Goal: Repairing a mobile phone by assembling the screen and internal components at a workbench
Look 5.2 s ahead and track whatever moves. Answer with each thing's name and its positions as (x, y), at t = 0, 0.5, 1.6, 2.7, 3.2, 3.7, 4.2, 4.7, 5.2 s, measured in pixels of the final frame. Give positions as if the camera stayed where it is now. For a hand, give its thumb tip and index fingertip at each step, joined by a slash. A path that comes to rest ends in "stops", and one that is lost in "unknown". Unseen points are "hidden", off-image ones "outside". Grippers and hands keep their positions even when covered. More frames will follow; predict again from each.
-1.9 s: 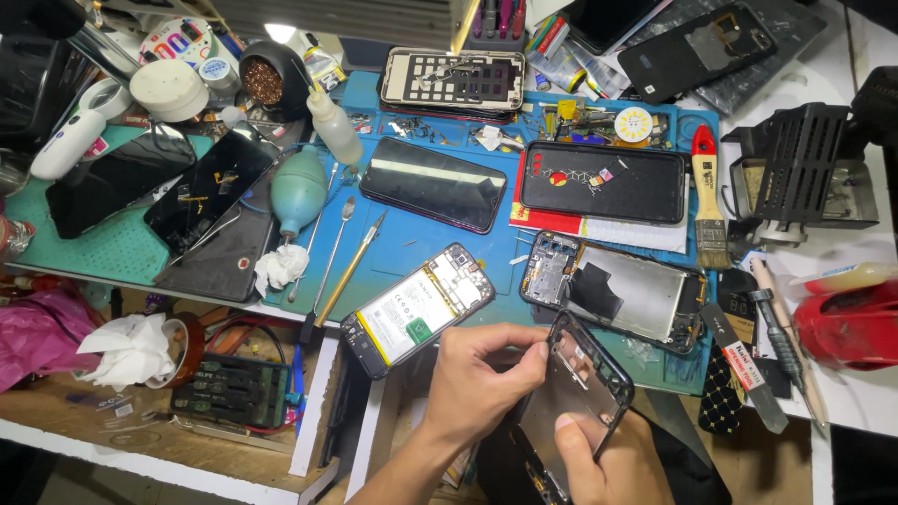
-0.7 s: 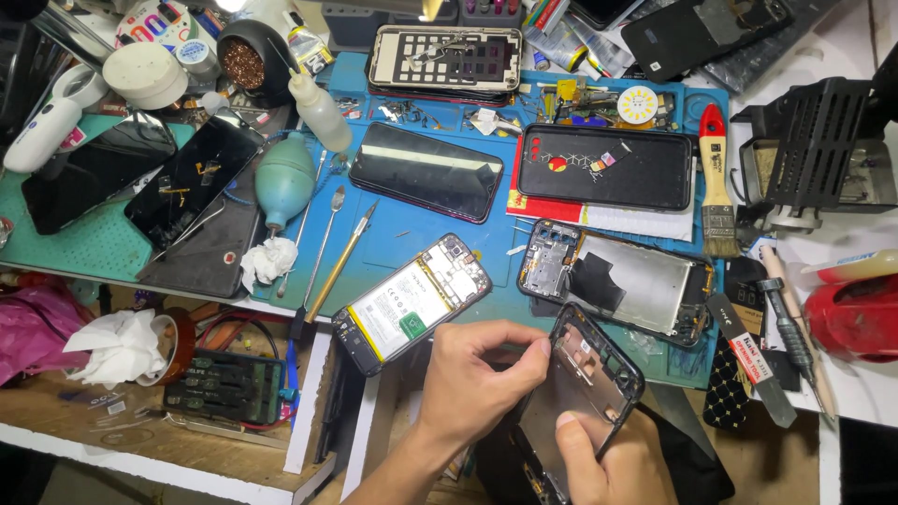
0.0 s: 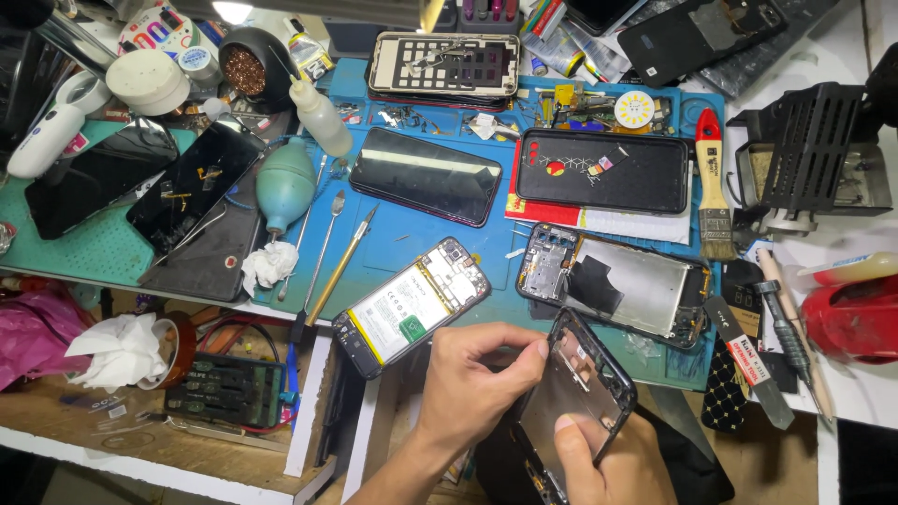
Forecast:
black phone mid-frame with metal plate: (572, 405) (571, 407) (571, 408) (579, 404) (593, 398) (589, 400) (584, 402) (600, 396) (602, 396)
right hand: (568, 424)/(550, 412) (567, 425)/(548, 410) (566, 426)/(541, 401) (570, 426)/(556, 414) (584, 430)/(589, 412) (581, 418)/(571, 391) (575, 417)/(565, 365) (593, 413)/(582, 409) (589, 414)/(592, 409)

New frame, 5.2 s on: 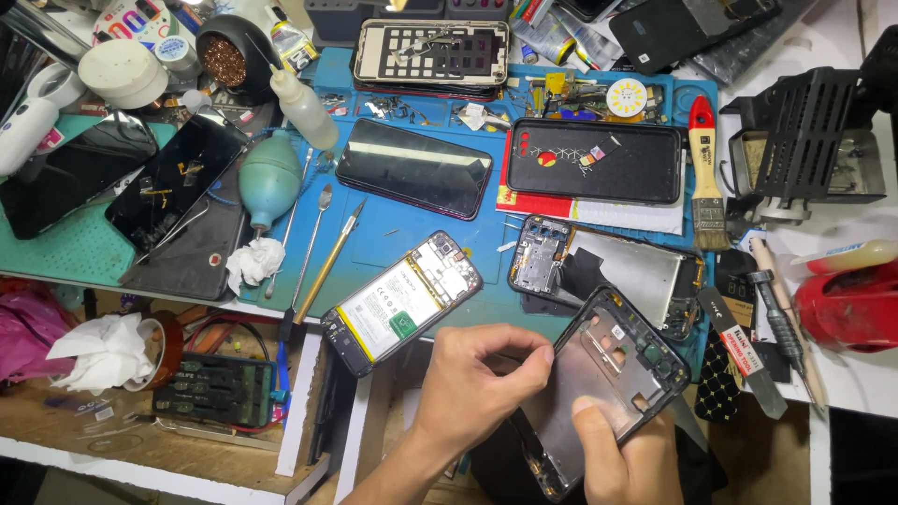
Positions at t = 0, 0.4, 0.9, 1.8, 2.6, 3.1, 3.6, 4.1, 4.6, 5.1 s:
black phone mid-frame with metal plate: (598, 390) (597, 392) (596, 394) (589, 389) (574, 400) (577, 400) (578, 399) (569, 402) (585, 399) (583, 401)
left hand: (546, 353)/(552, 358) (552, 356)/(555, 353) (548, 355)/(555, 355) (540, 347)/(546, 352) (526, 349)/(532, 365) (526, 354)/(530, 370) (525, 352)/(532, 371) (526, 352)/(530, 370) (531, 355)/(540, 363) (534, 355)/(537, 363)
right hand: (585, 408)/(588, 403) (578, 423)/(591, 396) (581, 418)/(596, 380) (565, 438)/(576, 332) (573, 453)/(546, 328) (575, 464)/(552, 332) (574, 459)/(555, 333) (559, 463)/(549, 327) (593, 464)/(569, 329) (585, 468)/(564, 333)

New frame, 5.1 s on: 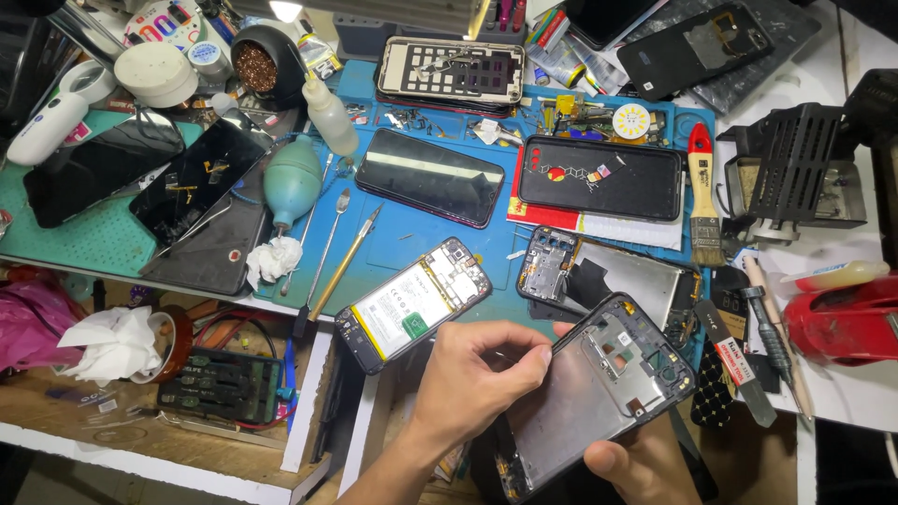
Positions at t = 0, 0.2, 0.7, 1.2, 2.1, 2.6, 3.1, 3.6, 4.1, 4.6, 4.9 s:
right hand: (598, 453)/(573, 333) (597, 451)/(572, 334) (595, 450)/(570, 332) (586, 450)/(568, 335) (590, 458)/(559, 336) (599, 460)/(559, 340) (608, 458)/(567, 338) (604, 458)/(566, 339) (582, 458)/(562, 335) stops

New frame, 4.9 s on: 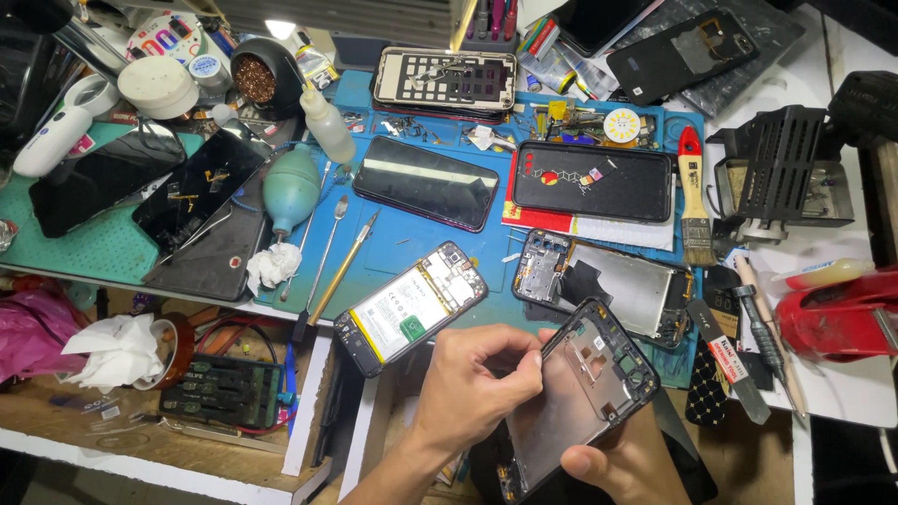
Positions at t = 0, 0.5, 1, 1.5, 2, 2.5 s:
right hand: (572, 453)/(557, 333) (578, 453)/(560, 332) (595, 446)/(572, 332) (583, 448)/(562, 332) (585, 448)/(562, 335) (578, 439)/(567, 331)

